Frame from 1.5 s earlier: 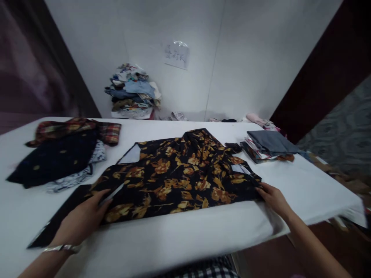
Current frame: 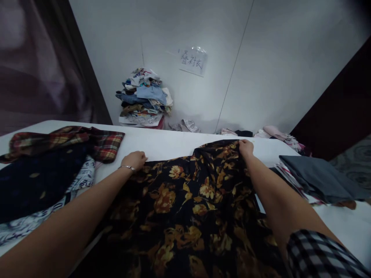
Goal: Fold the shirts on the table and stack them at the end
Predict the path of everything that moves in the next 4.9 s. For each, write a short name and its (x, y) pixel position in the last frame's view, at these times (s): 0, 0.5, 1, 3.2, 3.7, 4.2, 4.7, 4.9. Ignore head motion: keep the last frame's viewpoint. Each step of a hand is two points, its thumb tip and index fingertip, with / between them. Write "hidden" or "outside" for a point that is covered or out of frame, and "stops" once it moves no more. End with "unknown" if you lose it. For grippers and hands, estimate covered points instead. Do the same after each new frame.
black shirt with gold floral print: (185, 207) (188, 206) (189, 202) (198, 219) (194, 221) (216, 263) (212, 240) (207, 236)
left hand: (146, 159)/(144, 161) (156, 165)/(152, 166) (153, 161)/(150, 163) outside outside outside/(248, 236) (230, 277)/(230, 223) (133, 256)/(150, 223)
right hand: (236, 143)/(236, 144) (211, 150)/(213, 150) (237, 135)/(235, 133) (297, 210)/(292, 199) (271, 163)/(270, 157) outside (309, 255)/(288, 229) (322, 268)/(297, 238)

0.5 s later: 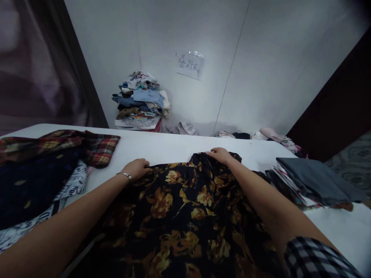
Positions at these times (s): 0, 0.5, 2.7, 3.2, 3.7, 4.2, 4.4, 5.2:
black shirt with gold floral print: (185, 212) (186, 207) (196, 226) (191, 229) outside (209, 250) (205, 245) (205, 246)
left hand: (153, 169)/(149, 171) (149, 165)/(146, 168) outside outside outside/(246, 245) outside/(227, 233) (123, 272)/(143, 234) outside/(109, 266)
right hand: (209, 153)/(211, 153) (234, 138)/(232, 136) (297, 214)/(292, 203) (269, 166)/(268, 159) unknown

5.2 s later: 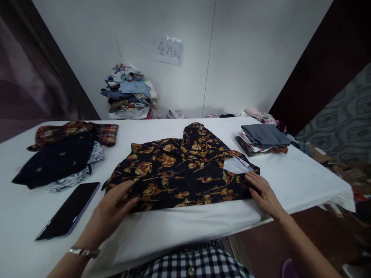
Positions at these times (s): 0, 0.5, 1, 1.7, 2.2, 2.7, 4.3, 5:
black shirt with gold floral print: (183, 172) (179, 173) (176, 176) (178, 172) (180, 173) (173, 174) (167, 191) (171, 189)
left hand: (132, 199)/(130, 183) (116, 212)/(133, 199) (133, 196)/(138, 183) (164, 142)/(164, 142) (157, 146)/(155, 144) (146, 144)/(147, 143) (131, 177)/(142, 177) (118, 174)/(118, 176)
right hand: (250, 190)/(242, 177) (245, 193)/(235, 189) (227, 154)/(223, 155) (194, 125)/(193, 124) (213, 96)/(215, 95) (261, 77)/(263, 69) (161, 142)/(158, 136) (215, 151)/(213, 146)

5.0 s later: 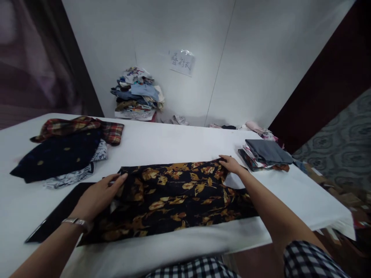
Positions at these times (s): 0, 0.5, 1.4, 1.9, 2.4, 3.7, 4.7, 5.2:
black shirt with gold floral print: (174, 197) (183, 197) (180, 195) (174, 194) (177, 194) (206, 193) (216, 192) (175, 202)
left hand: (125, 175)/(123, 177) (117, 173)/(130, 167) (129, 181)/(135, 179) (130, 191)/(135, 188) (130, 199)/(139, 196) unknown
right hand: (220, 162)/(219, 156) (226, 160)/(223, 160) (213, 186)/(207, 186) (228, 165)/(223, 162) (223, 162)/(224, 156) (186, 203)/(184, 189) (188, 202)/(182, 193) (179, 212)/(172, 202)

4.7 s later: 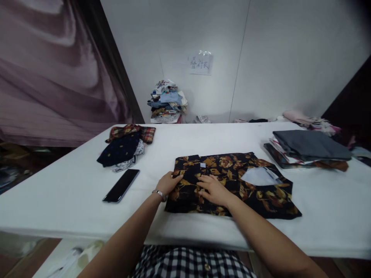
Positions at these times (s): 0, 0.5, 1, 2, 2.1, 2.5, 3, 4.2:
black shirt with gold floral print: (229, 185) (187, 188) (192, 187) (206, 185) (205, 184) (204, 186) (203, 187) (201, 183)
right hand: (200, 190)/(195, 183) (189, 196)/(184, 188) (162, 195)/(168, 179) (198, 192)/(204, 174) (198, 192)/(205, 173) (228, 216)/(229, 206) (220, 204)/(218, 208) (229, 196)/(223, 192)

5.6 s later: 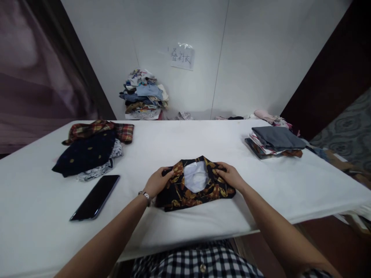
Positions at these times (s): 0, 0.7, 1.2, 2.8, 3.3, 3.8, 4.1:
black shirt with gold floral print: (195, 184) (194, 184) (196, 180) (275, 134) (275, 132) (280, 134) (259, 137)
left hand: (173, 172)/(171, 172) (190, 189)/(190, 177) (188, 196)/(196, 188) unknown
right hand: (217, 170)/(214, 164) (204, 184)/(201, 173) (214, 205)/(209, 204) (287, 130)/(282, 131) (288, 135)/(295, 128) (270, 138)/(272, 135) (223, 167)/(219, 163)

